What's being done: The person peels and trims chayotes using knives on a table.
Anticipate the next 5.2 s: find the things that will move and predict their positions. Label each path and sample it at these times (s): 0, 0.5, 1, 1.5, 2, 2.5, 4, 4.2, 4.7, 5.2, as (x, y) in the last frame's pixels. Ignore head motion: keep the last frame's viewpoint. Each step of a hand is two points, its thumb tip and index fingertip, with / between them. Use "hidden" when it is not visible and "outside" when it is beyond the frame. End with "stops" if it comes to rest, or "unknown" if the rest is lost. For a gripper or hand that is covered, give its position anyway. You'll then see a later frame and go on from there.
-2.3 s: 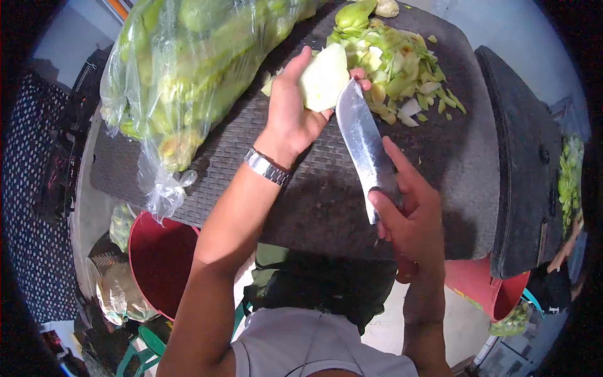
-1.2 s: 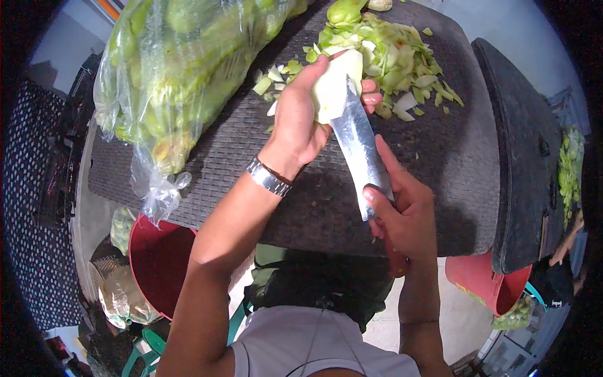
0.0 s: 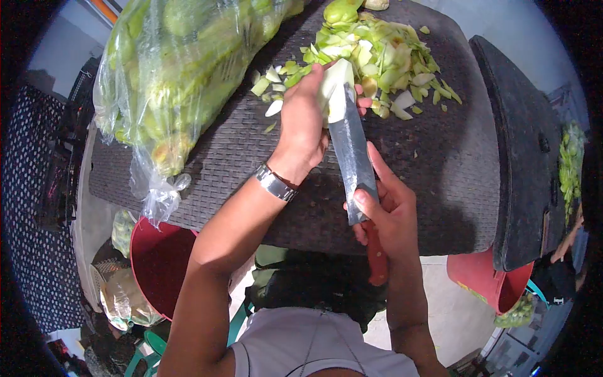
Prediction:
large knife with red handle: (358, 179) (368, 175) (350, 172) (335, 148) (390, 162) (405, 100) (348, 184) (346, 187) (345, 182) (343, 180)
pale peeled chayote half: (335, 90) (325, 90) (319, 89) (318, 90) (340, 95) (339, 102) (316, 93) stops
left hand: (315, 66)/(347, 73) (303, 64)/(334, 66) (298, 63)/(328, 66) (291, 66)/(318, 65) (309, 65)/(330, 66) (319, 68)/(334, 71) (272, 60)/(320, 64) (271, 62)/(318, 65) (271, 65)/(321, 71) (269, 69)/(322, 72)
right hand: (356, 194)/(368, 150) (366, 193)/(382, 147) (359, 198)/(359, 150) (350, 205)/(339, 154) (385, 179)/(405, 132) (370, 107)/(412, 60) (353, 223)/(358, 186) (353, 226)/(357, 188) (357, 218)/(357, 183) (353, 215)/(354, 180)

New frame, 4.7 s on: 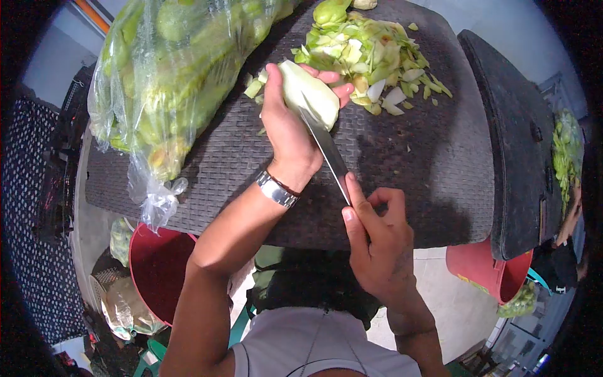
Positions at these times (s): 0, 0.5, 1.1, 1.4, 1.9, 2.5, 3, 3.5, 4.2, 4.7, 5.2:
large knife with red handle: (341, 178) (339, 176) (366, 189) (393, 173) (401, 77) (406, 81) (403, 77) (388, 69) (393, 68) (384, 83) (378, 85)
pale peeled chayote half: (309, 95) (309, 96) (323, 95) (326, 101) (351, 115) (350, 117) (360, 110) (359, 107) (357, 113) (110, 211) (119, 227)
left hand: (264, 67)/(313, 71) (262, 71)/(314, 72) (294, 56)/(335, 73) (299, 60)/(339, 77) (334, 70)/(368, 89) (344, 77)/(376, 108) (378, 117)/(378, 96) (369, 117)/(362, 101) (376, 112)/(369, 116) (92, 211)/(99, 195) (125, 228)/(124, 227)
right hand: (354, 213)/(352, 178) (350, 210)/(349, 176) (380, 205)/(370, 184) (390, 189)/(393, 171) (373, 90)/(399, 66) (390, 91)/(408, 79) (401, 99)/(411, 94) (383, 88)/(395, 85) (397, 76)/(405, 88) (402, 83)/(412, 88) (394, 87)/(408, 91)

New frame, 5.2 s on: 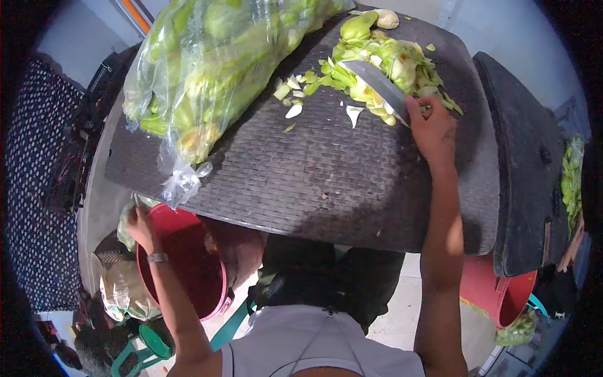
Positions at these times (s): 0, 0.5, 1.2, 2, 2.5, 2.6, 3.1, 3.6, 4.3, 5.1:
large knife with red handle: (394, 98) (401, 86) (403, 81) (361, 110) (363, 95) (377, 89) (394, 90) (388, 85) (339, 131) (367, 90)
green chayote: hidden (141, 112) (104, 125) (360, 120) (364, 132) (365, 124) (337, 100) (350, 117) (354, 110) (363, 125)
left hand: (141, 207)/(139, 206) (151, 137)/(154, 131) (77, 132)/(86, 124) (374, 135)/(368, 114) (369, 144)/(368, 121) (372, 139)/(365, 114) (328, 72)/(338, 81) (362, 145)/(366, 120) (365, 148)/(368, 129) (367, 151)/(361, 114)
right hand: (408, 101)/(421, 105) (407, 95)/(427, 105) (410, 93)/(423, 107) (362, 138)/(380, 91) (369, 119)/(381, 105) (387, 103)/(394, 102) (407, 98)/(415, 98) (398, 93)/(410, 89) (335, 155)/(372, 96) (383, 102)/(380, 110)

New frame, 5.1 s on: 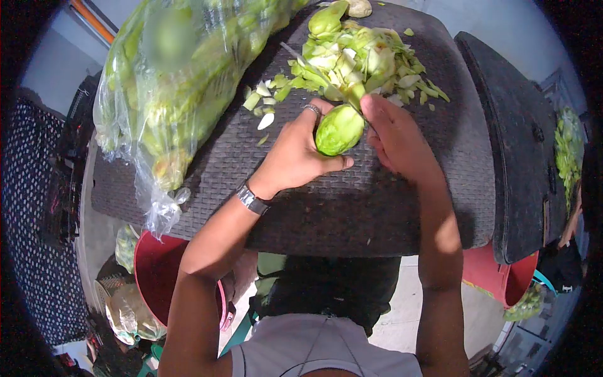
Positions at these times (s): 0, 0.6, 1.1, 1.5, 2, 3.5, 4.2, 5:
large knife with red handle: (339, 91) (320, 129) (315, 133) (322, 103) (356, 97) (325, 105) (353, 83) (365, 95)
green chayote: (339, 130) (335, 120) (336, 125) (326, 133) (320, 126) (331, 139) (346, 140) (324, 121)
left hand: (347, 159)/(336, 117) (337, 151)/(339, 123) (345, 157)/(330, 126) (340, 156)/(321, 119) (321, 109)/(332, 110) (341, 170)/(348, 133) (347, 174)/(353, 125) (311, 95)/(329, 103)
right hand: (359, 104)/(357, 111) (334, 156)/(349, 98) (323, 164)/(347, 123) (339, 123)/(348, 120) (377, 108)/(391, 101) (333, 140)/(355, 106) (362, 116)/(369, 102) (380, 95)/(400, 97)

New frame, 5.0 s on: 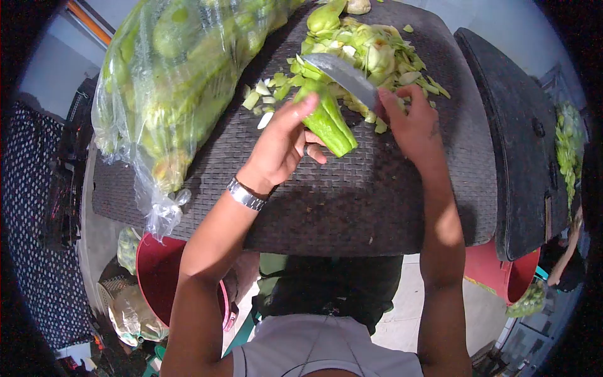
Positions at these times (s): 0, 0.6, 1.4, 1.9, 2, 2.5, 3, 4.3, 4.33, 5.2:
large knife with red handle: (366, 92) (367, 92) (312, 131) (330, 113) (335, 114) (375, 94) (395, 116) (302, 140) (302, 139) (305, 133)
green chayote: (324, 120) (318, 114) (316, 114) (315, 124) (315, 124) (309, 119) (314, 122) (309, 109) (309, 109) (314, 110)
left hand: (311, 93)/(329, 102) (291, 86)/(323, 94) (298, 101)/(318, 104) (294, 108)/(320, 108) (296, 108)/(323, 111) (298, 92)/(321, 101) (306, 98)/(330, 107) (280, 96)/(317, 105) (280, 95)/(315, 104) (289, 95)/(309, 97)
right hand: (381, 92)/(401, 94) (393, 105)/(396, 93) (311, 161)/(350, 140) (333, 137)/(367, 130) (337, 135)/(370, 127) (389, 88)/(375, 135) (416, 77)/(368, 103) (311, 168)/(344, 144) (313, 164)/(346, 141) (317, 159)/(348, 140)

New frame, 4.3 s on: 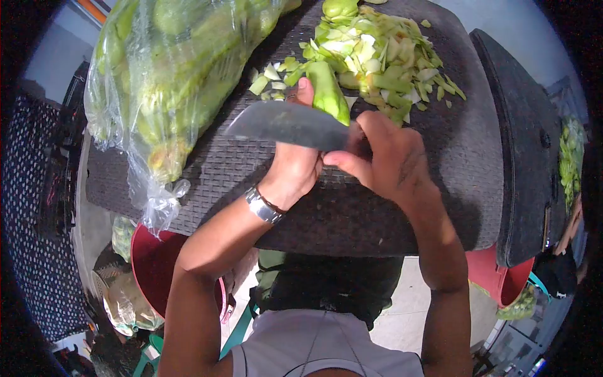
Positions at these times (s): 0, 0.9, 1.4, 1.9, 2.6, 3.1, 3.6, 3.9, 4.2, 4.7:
large knife with red handle: (318, 132) (323, 125) (383, 77) (333, 120) (403, 99) (313, 139) (314, 140) (321, 117) (316, 137) (383, 72)
green chayote: (328, 99) (333, 101) (338, 113) (337, 115) (328, 110) (324, 106) (325, 105) (328, 106) (329, 104) (330, 110)
left hand: (297, 82)/(333, 94) (308, 82)/(327, 86) (316, 83)/(352, 97) (305, 88)/(340, 89) (305, 77)/(345, 88) (296, 81)/(335, 101) (293, 84)/(333, 94) (301, 82)/(337, 89) (302, 84)/(339, 90) (304, 78)/(342, 89)
right hand: (330, 161)/(366, 138) (335, 155)/(369, 137) (380, 103)/(407, 107) (342, 156)/(379, 135) (396, 90)/(403, 117) (323, 170)/(358, 146) (319, 174)/(359, 145) (338, 151)/(373, 135) (329, 167)/(360, 146) (382, 100)/(395, 108)

